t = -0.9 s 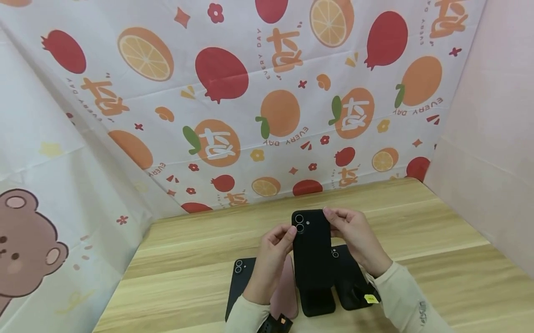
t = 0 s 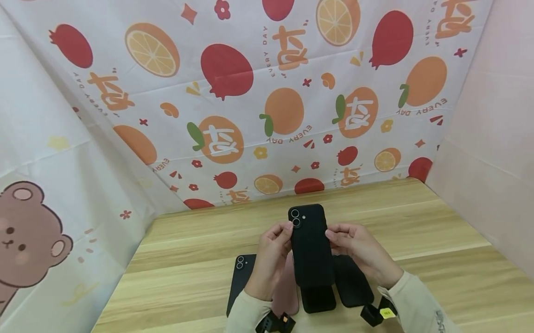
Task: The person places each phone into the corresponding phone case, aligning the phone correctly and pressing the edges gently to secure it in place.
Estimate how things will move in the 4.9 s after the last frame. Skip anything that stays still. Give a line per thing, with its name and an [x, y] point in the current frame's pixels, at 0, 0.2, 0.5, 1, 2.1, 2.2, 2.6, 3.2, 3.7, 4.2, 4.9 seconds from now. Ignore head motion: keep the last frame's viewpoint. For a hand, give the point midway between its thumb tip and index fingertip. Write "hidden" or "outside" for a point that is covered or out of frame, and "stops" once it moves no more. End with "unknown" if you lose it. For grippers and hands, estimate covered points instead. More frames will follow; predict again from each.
phone in a black case: [311, 245] [314, 244] [317, 235] [310, 228] [330, 227] [337, 229] [363, 242] [382, 256] [384, 260] stops
left hand: [282, 224] [285, 226] [290, 233] [285, 230] [301, 232] [307, 233] [334, 249] [361, 268] [368, 276] [371, 276] [376, 279]
right hand: [311, 234] [314, 231] [317, 224] [310, 229] [331, 237] [336, 239] [362, 251] [383, 263] [383, 265] [384, 267] [384, 271]

